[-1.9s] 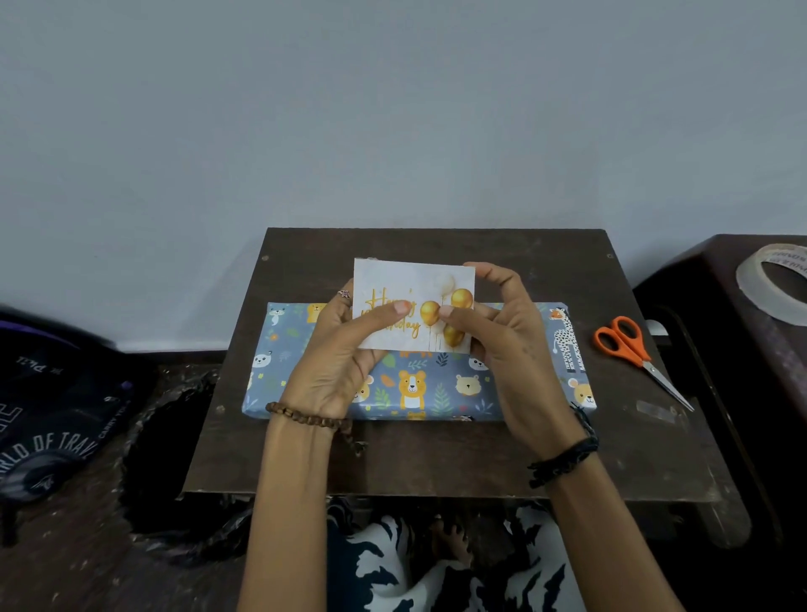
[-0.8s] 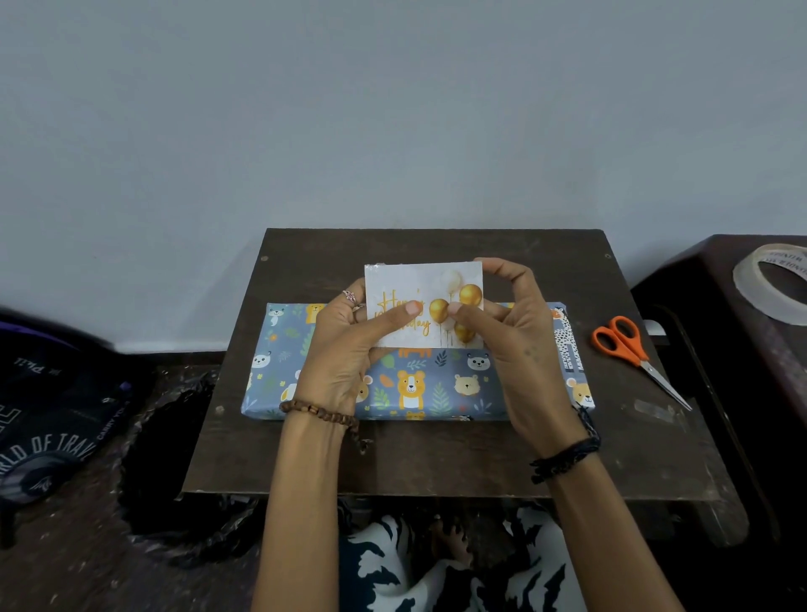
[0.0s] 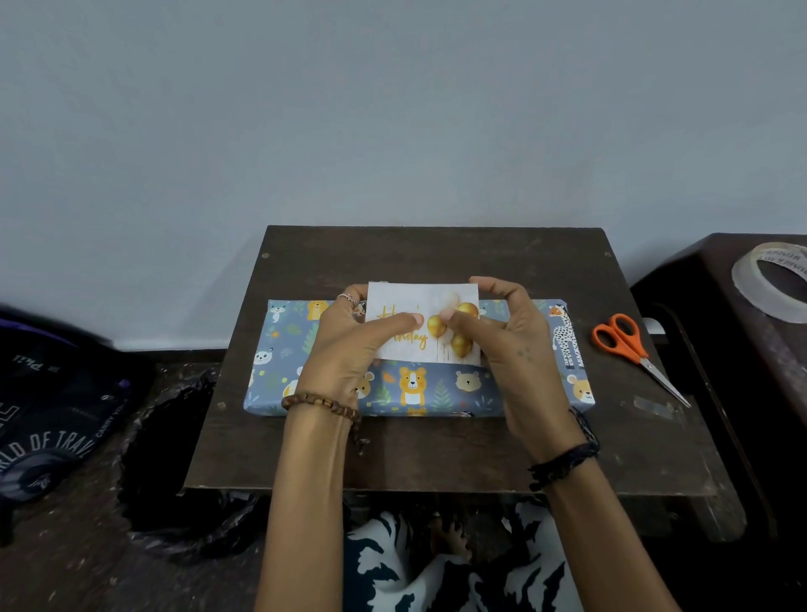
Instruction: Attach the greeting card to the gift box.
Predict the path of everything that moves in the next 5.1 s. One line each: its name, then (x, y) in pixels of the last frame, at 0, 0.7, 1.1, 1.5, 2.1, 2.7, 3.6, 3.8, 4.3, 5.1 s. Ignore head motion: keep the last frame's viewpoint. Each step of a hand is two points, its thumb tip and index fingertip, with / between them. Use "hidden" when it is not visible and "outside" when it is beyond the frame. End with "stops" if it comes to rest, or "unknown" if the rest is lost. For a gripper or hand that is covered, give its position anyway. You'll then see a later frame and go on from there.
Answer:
white Happy Birthday card: (424, 323) (409, 340) (411, 337) (413, 339) (413, 340) (438, 240) stops
blue animal-print gift box: (419, 358) (419, 358) (419, 358) (419, 358) (419, 358) (418, 360) (444, 258) stops
orange-handled scissors: (639, 357) (639, 357) (639, 357) (639, 357) (639, 357) (639, 357) (639, 357) (639, 357) (636, 358) outside
left hand: (424, 316)/(400, 290) (409, 326)/(378, 310) (409, 323)/(379, 299) (409, 328)/(373, 277) (407, 328)/(365, 287) (347, 354)/(253, 334) (407, 296)/(342, 254) (443, 317)/(404, 273) (618, 351)/(611, 312) outside
right hand: (443, 310)/(465, 281) (437, 327)/(467, 282) (440, 320)/(466, 278) (438, 325)/(468, 280) (460, 352)/(425, 342) (558, 353)/(603, 331) (548, 312)/(606, 249) (567, 319)/(591, 255) (658, 360)/(650, 348) outside

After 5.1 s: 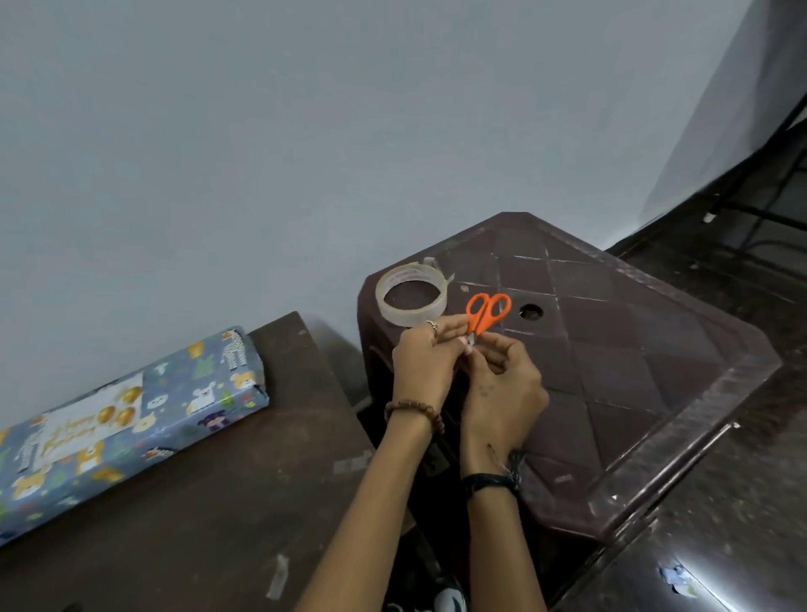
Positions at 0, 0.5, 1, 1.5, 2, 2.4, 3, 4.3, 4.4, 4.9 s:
scrap of clear tape: (352, 464) (352, 464) (352, 464) (352, 464) (349, 465) (354, 464) (301, 453) (175, 610) outside hidden
left hand: (462, 341)/(468, 318) (369, 419)/(381, 395) (313, 487)/(307, 459) (336, 461)/(331, 439) (338, 462)/(333, 436) (341, 451)/(341, 441) (262, 504)/(275, 488) (191, 600)/outside (172, 598)/outside outside/(147, 589)
right hand: (475, 346)/(479, 334) (413, 374)/(405, 363) (355, 457)/(361, 427) (364, 460)/(368, 452) (378, 441)/(369, 443) (373, 439)/(374, 442) (334, 448)/(304, 455) outside outside outside/(149, 582)

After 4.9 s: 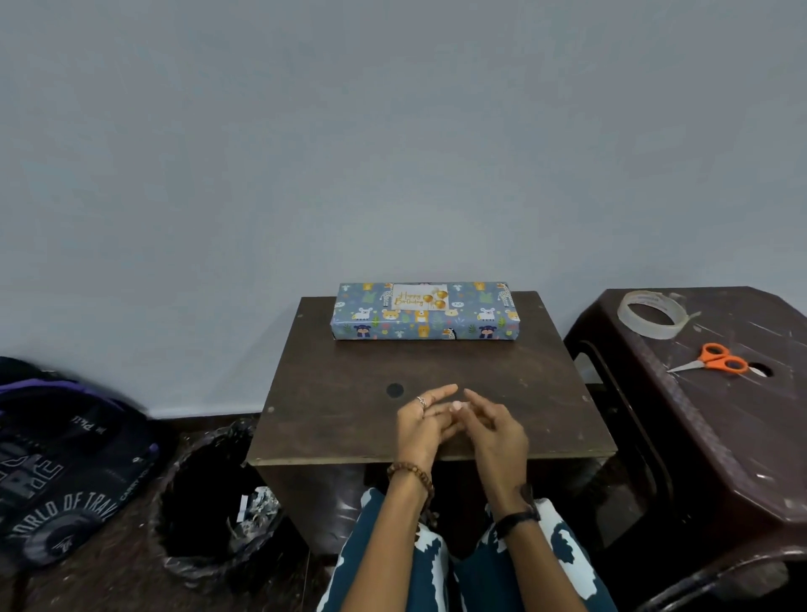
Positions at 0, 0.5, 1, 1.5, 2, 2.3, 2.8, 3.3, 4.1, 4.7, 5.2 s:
left hand: (458, 407)/(461, 390) (433, 405)/(449, 393) (430, 415)/(442, 399) (398, 416)/(411, 398) (251, 443)/(246, 431) (214, 484)/(209, 475) unknown
right hand: (460, 403)/(460, 388) (455, 404)/(454, 390) (479, 406)/(479, 395) (476, 408)/(477, 386) (284, 421)/(296, 395) (212, 427)/(196, 418) (199, 452)/(185, 445) (203, 459)/(190, 441) (186, 444)/(182, 451) (192, 445)/(190, 459) (173, 451)/(167, 457)

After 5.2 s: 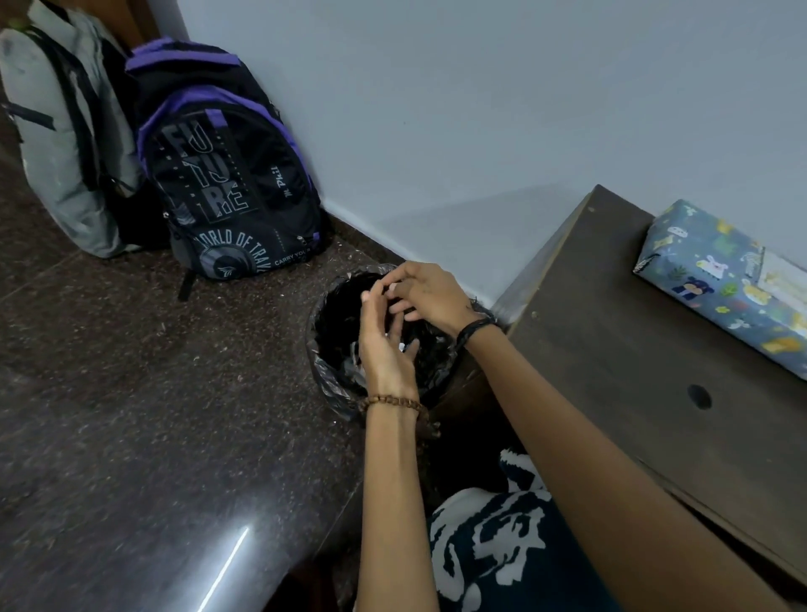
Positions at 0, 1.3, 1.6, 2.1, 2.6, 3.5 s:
blue animal-print gift box: (767, 294) (774, 318) (803, 391) outside outside (802, 395)
left hand: (367, 291)/(383, 278) (704, 266)/(664, 246) (688, 338)/(651, 295) (789, 409)/(793, 359) (791, 413)/(797, 356) (691, 335)/(634, 298)
right hand: (396, 283)/(384, 284) outside outside outside outside outside

